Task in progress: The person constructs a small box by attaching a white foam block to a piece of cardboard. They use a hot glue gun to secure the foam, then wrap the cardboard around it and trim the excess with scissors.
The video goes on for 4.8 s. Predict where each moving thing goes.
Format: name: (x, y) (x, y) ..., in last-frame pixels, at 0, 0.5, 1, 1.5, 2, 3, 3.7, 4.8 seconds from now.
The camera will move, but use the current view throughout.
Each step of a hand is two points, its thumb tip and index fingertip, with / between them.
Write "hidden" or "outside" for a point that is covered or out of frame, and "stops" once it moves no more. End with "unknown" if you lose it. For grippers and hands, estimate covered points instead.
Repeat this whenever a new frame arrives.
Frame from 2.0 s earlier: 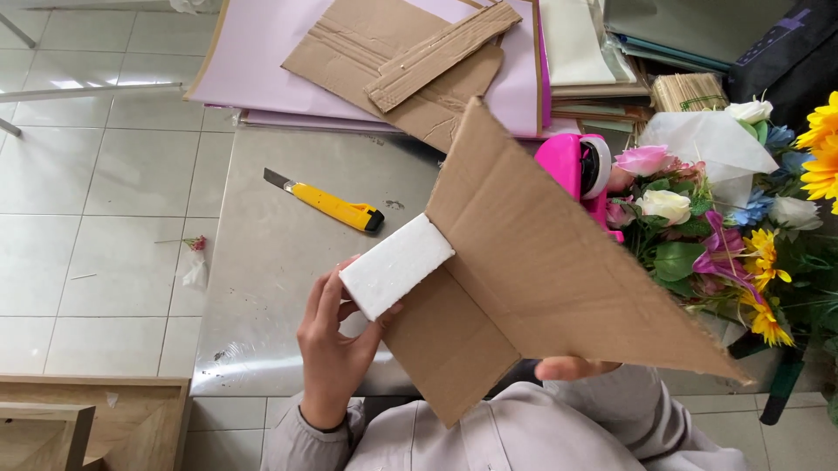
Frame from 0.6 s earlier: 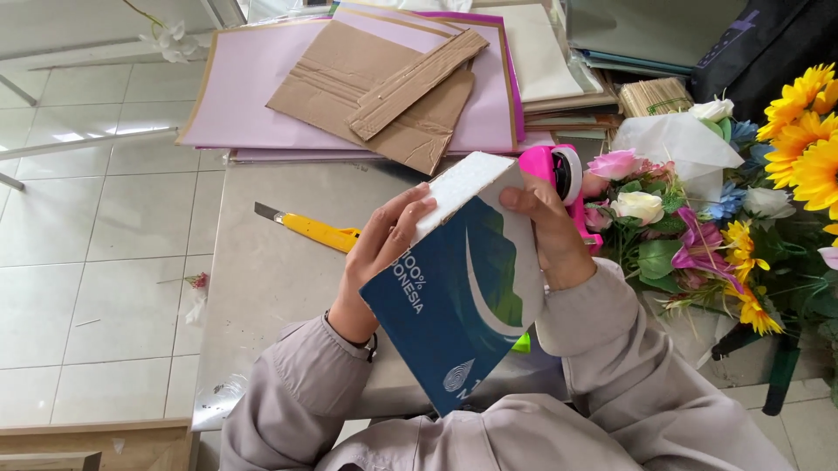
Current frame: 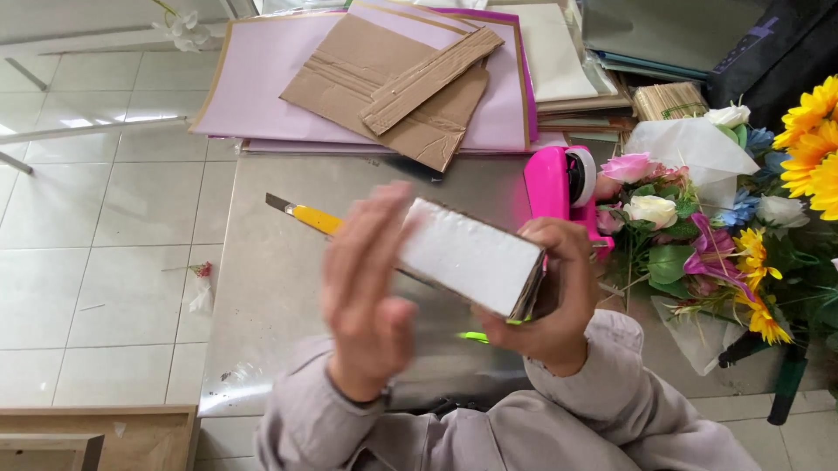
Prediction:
printed cardboard box with white foam block: (465, 262) (440, 307) (432, 324) (433, 305) (401, 257) (384, 278) (344, 291) (360, 319)
lime green hot glue gun: (474, 336) (474, 336) (474, 336) (474, 336) (474, 336) (474, 336) (563, 292) (501, 352)
left hand: (387, 309)/(402, 212) (420, 327)/(446, 267) (411, 327)/(446, 284) (429, 298)/(435, 240) (436, 301)/(352, 254) (389, 281)/(313, 247) (316, 309)/(251, 258) (347, 356)/(297, 269)
right hand: (477, 314)/(535, 239) (428, 345)/(461, 264) (448, 354)/(435, 285) (430, 333)/(450, 277) (424, 329)/(438, 279) (457, 290)/(461, 237) (551, 335)/(543, 291) (502, 390)/(490, 353)

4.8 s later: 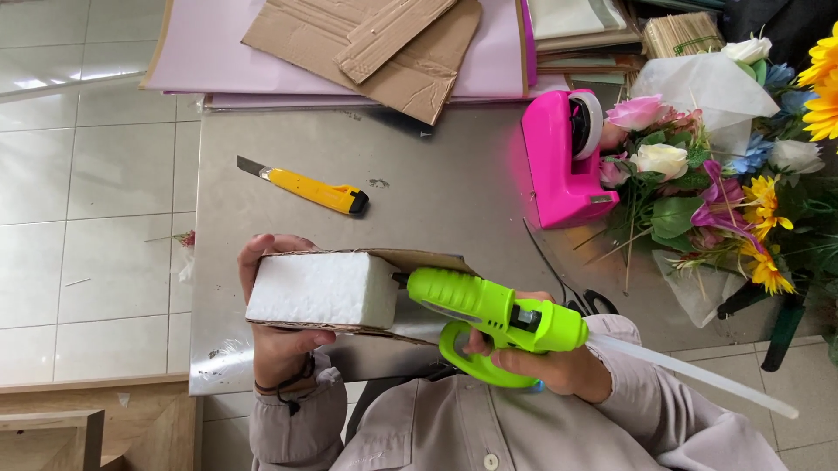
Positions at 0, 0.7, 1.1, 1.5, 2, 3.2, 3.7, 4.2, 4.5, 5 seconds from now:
printed cardboard box with white foam block: (343, 293) (337, 295) (336, 289) (311, 252) (360, 276) (452, 292) (437, 285) (439, 318) (417, 308) (404, 292)
lime green hot glue gun: (498, 321) (507, 322) (496, 335) (537, 252) (506, 260) (507, 245) stops
left hand: (330, 333)/(268, 241) (321, 336)/(263, 246) (318, 334)/(259, 245) (282, 281)/(206, 234) (309, 299)/(265, 226) (486, 303)/(419, 310) (469, 302)/(393, 322) (422, 338)/(396, 217) (366, 330)/(390, 272) (363, 299)/(372, 257)
right hand: (498, 360)/(485, 323) (503, 363)/(488, 328) (494, 375)/(484, 361) (526, 256)/(502, 247) (517, 246)/(526, 270) (521, 284)/(478, 203) (473, 322)/(460, 203) (487, 239)/(462, 182) (465, 270)/(458, 221) (447, 241)/(430, 209)

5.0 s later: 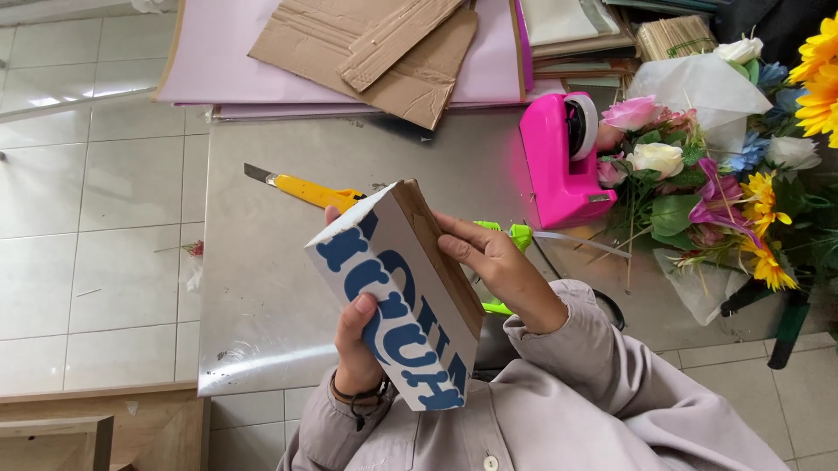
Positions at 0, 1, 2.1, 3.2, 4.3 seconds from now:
printed cardboard box with white foam block: (403, 290) (324, 311) (330, 258) (326, 242) (288, 240)
lime green hot glue gun: (508, 241) (508, 241) (540, 259) (446, 286) (448, 285)
left hand: (363, 297)/(372, 258) (221, 318)/(219, 277) (359, 269)/(244, 250) (379, 274)/(274, 300) (355, 254)/(198, 320)
right hand: (443, 239)/(428, 209) (402, 306)/(386, 268) (530, 288)/(522, 269) (464, 283)/(463, 258) (465, 277)/(463, 268)

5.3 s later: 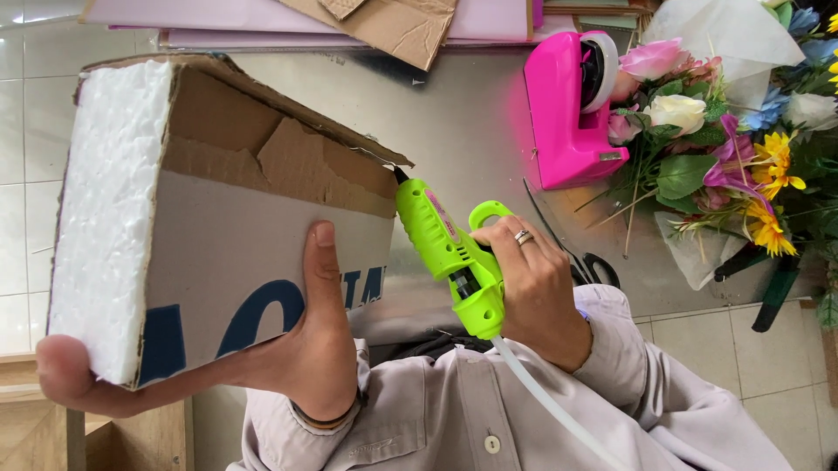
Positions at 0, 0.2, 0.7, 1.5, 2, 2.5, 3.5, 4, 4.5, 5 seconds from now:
printed cardboard box with white foam block: (223, 220) (216, 225) (282, 207) (342, 216) (354, 228) (409, 235) (479, 238) (444, 177) (378, 248) (373, 248)
lime green hot glue gun: (454, 255) (457, 252) (511, 219) (515, 203) (515, 203) (515, 203) (515, 203) (515, 203) (515, 203) (505, 204)
left hand: (318, 225)/(150, 334) (310, 230)/(127, 358) (293, 211)/(114, 180) (342, 214)/(196, 178) (348, 229)/(194, 194) (427, 241)/(279, 186) (494, 234)/(392, 148) (457, 215)/(374, 140) (396, 240)/(397, 173) (395, 248)/(395, 171)
right hand: (468, 257)/(478, 243) (477, 252)/(480, 239) (497, 216)/(497, 217) (467, 263)/(451, 211) (492, 275)/(482, 226) (523, 235)/(485, 202) (554, 140)/(507, 138) (511, 150)/(472, 134) (464, 172)/(444, 163) (481, 221)/(530, 210)

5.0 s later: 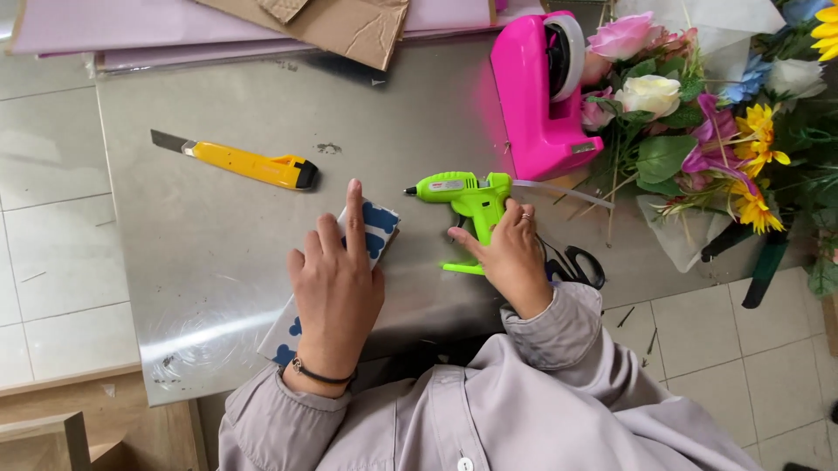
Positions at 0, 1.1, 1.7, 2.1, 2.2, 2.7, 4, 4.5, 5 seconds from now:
printed cardboard box with white foam block: (340, 268) (363, 236) (366, 239) (346, 265) (347, 277) (315, 287) (307, 278) (339, 284) (297, 313)
lime green hot glue gun: (474, 209) (732, 207) outside outside outside outside stops
left hand: (366, 264)/(354, 187) (369, 261)/(339, 184) (372, 237)/(327, 186) (333, 231)/(309, 173) (325, 234)/(298, 177) (270, 256)/(212, 215) (281, 290)/(190, 255) (373, 315)/(253, 295) (266, 350)/(257, 293)
right hand: (455, 225)/(507, 206) (724, 213)/(677, 194) outside outside outside (460, 142)/(423, 95) (368, 287)/(360, 216) (396, 287)/(395, 195) (307, 242)/(291, 217)

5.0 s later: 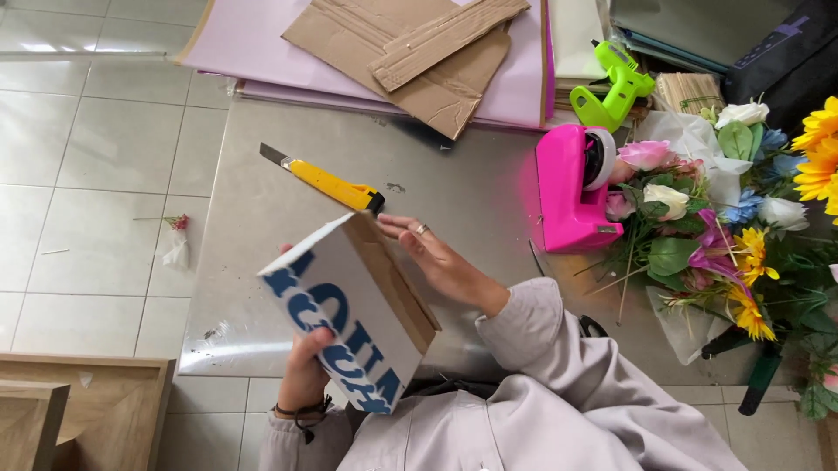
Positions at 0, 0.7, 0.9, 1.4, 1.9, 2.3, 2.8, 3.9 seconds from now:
printed cardboard box with white foam block: (356, 307) (344, 290) (365, 281) (381, 283) (390, 257) (391, 251) (397, 255) (408, 291)
black-handled scissors: (563, 301) (563, 301) (563, 301) (567, 322) (564, 326) (585, 337) (501, 322) (512, 335)
left hand: (328, 330)/(323, 284) (312, 323)/(310, 281) (338, 334)/(342, 289) (330, 305)/(360, 267) (343, 271)/(370, 235) (342, 255)/(369, 230) (341, 264)/(369, 235) (357, 332)/(375, 287)
right hand: (403, 237)/(377, 224) (418, 318)/(414, 270) (436, 315)/(438, 268) (563, 340)/(578, 315) (578, 364)/(578, 318) (564, 378)/(558, 329) (508, 361)/(514, 320) (532, 347)/(529, 326)

